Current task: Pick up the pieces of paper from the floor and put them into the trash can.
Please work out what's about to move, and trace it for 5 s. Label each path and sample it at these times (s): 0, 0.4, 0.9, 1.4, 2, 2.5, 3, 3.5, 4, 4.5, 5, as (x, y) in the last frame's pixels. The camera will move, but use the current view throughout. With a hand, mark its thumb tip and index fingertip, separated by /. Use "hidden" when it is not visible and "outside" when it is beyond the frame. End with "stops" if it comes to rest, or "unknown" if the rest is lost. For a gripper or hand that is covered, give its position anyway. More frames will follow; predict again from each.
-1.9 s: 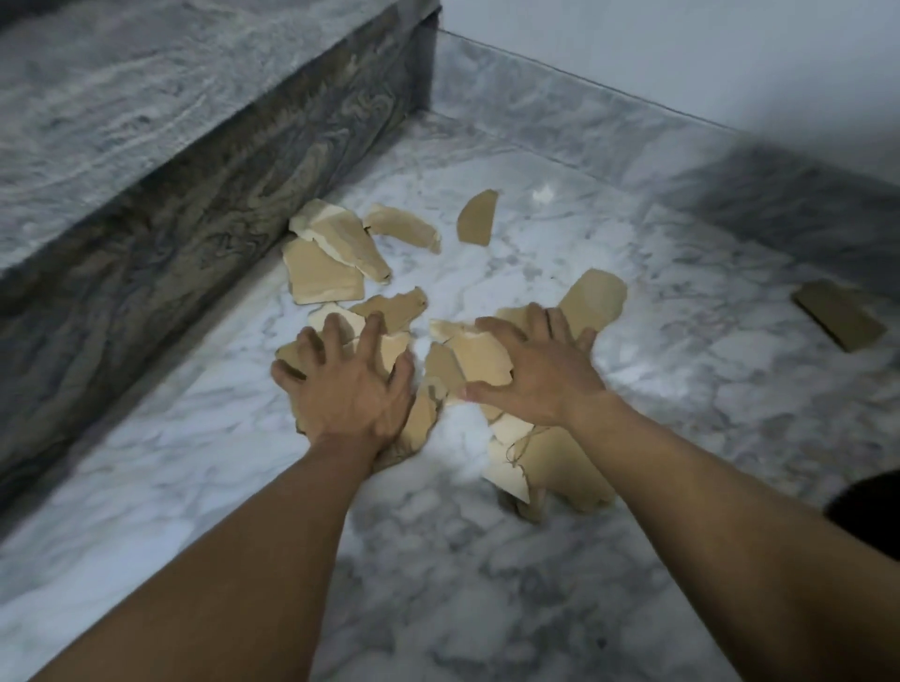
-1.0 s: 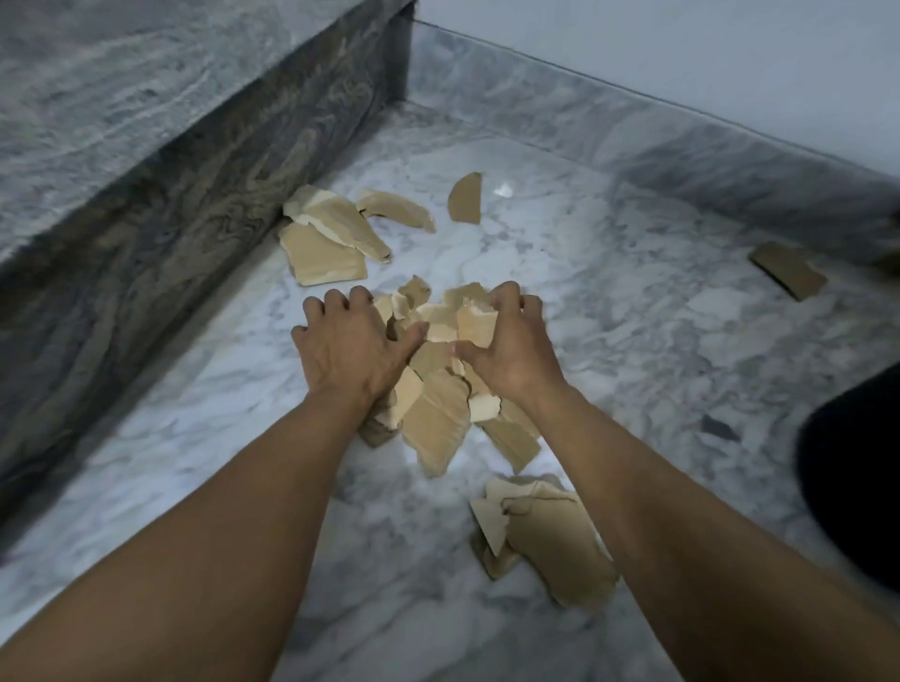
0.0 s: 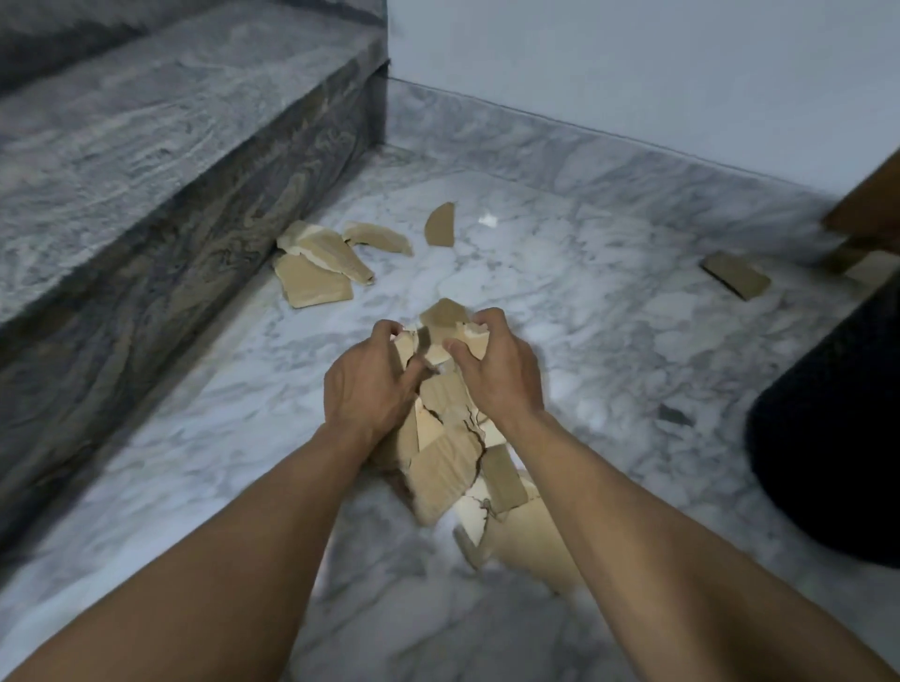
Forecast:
large bunch of torn cardboard pieces: (443, 405) (565, 297) outside outside stops
small stack of torn cardboard pieces: (318, 264) (318, 264) (318, 264) (318, 264) (318, 264) (318, 264) (318, 264) (318, 264) (318, 264) (321, 256) (344, 269)
pale jagged cardboard scrap: hidden hidden hidden hidden (565, 545) (591, 509) (693, 548) (656, 518) (479, 404) (367, 292) (368, 282)
squarish cardboard scrap: hidden hidden hidden hidden (664, 552) (693, 540) outside (758, 608) (543, 451) (433, 293) (426, 277)
small cardboard scrap: hidden hidden hidden hidden outside outside outside (866, 612) hidden hidden hidden
left hand: (425, 349)/(396, 326) (578, 225)/(549, 201) outside outside (610, 563)/(563, 443) (604, 510)/(588, 447) (717, 568)/(679, 481) (681, 544)/(620, 487) (501, 410)/(453, 384) (382, 290)/(336, 266) (375, 280)/(345, 253)
right hand: (450, 338)/(472, 321) (642, 214)/(668, 157) outside outside (669, 437)/(707, 383) (673, 517)/(726, 501) (888, 606)/outside (774, 591)/(809, 597) (550, 408)/(568, 404) (429, 255)/(451, 250) (396, 247)/(402, 238)

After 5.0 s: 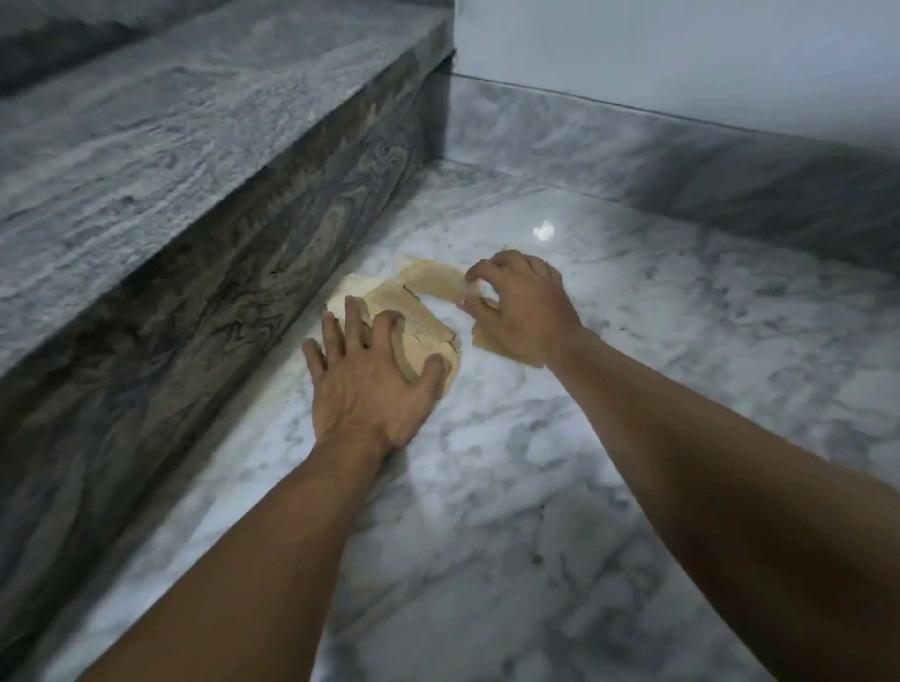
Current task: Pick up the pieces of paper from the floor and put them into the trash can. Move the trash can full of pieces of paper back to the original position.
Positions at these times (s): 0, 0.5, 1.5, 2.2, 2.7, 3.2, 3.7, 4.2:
small stack of torn cardboard pieces: (394, 332) (530, 362) (698, 353) (658, 504) (675, 612) hidden hidden outside
curved cardboard strip: (436, 278) (593, 320) (830, 312) (745, 421) outside hidden hidden hidden
pale jagged cardboard scrap: (426, 353) (555, 391) (706, 357) (677, 470) (713, 564) hidden hidden hidden
squarish cardboard scrap: (503, 342) (648, 406) (888, 381) (776, 523) (878, 679) hidden hidden hidden
left hand: (436, 354)/(395, 310) (574, 396)/(533, 343) (748, 374)/(669, 307) (730, 498)/(620, 435) (800, 601)/(630, 510) unknown
right hand: (463, 299)/(470, 284) (617, 346)/(633, 343) (852, 309)/outside (758, 446)/(809, 423) outside unknown

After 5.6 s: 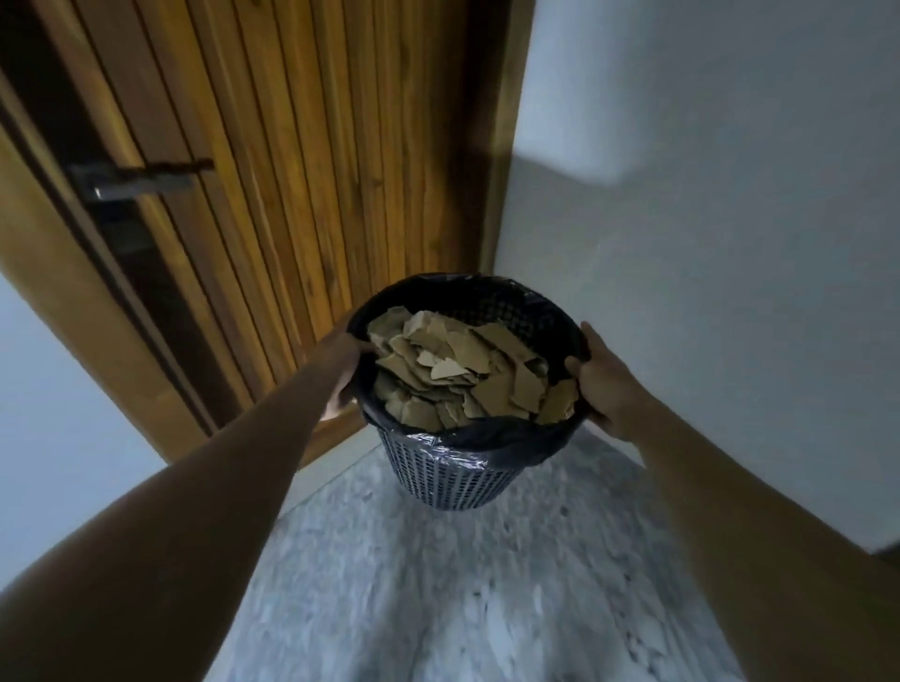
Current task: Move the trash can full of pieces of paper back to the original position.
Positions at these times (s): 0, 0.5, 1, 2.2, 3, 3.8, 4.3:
black mesh trash can: (464, 391) (637, 331) outside hidden hidden hidden hidden
left hand: (359, 356)/(369, 321) (554, 235)/(574, 205) outside unknown
right hand: (567, 358)/(576, 323) (831, 314)/(848, 278) outside unknown

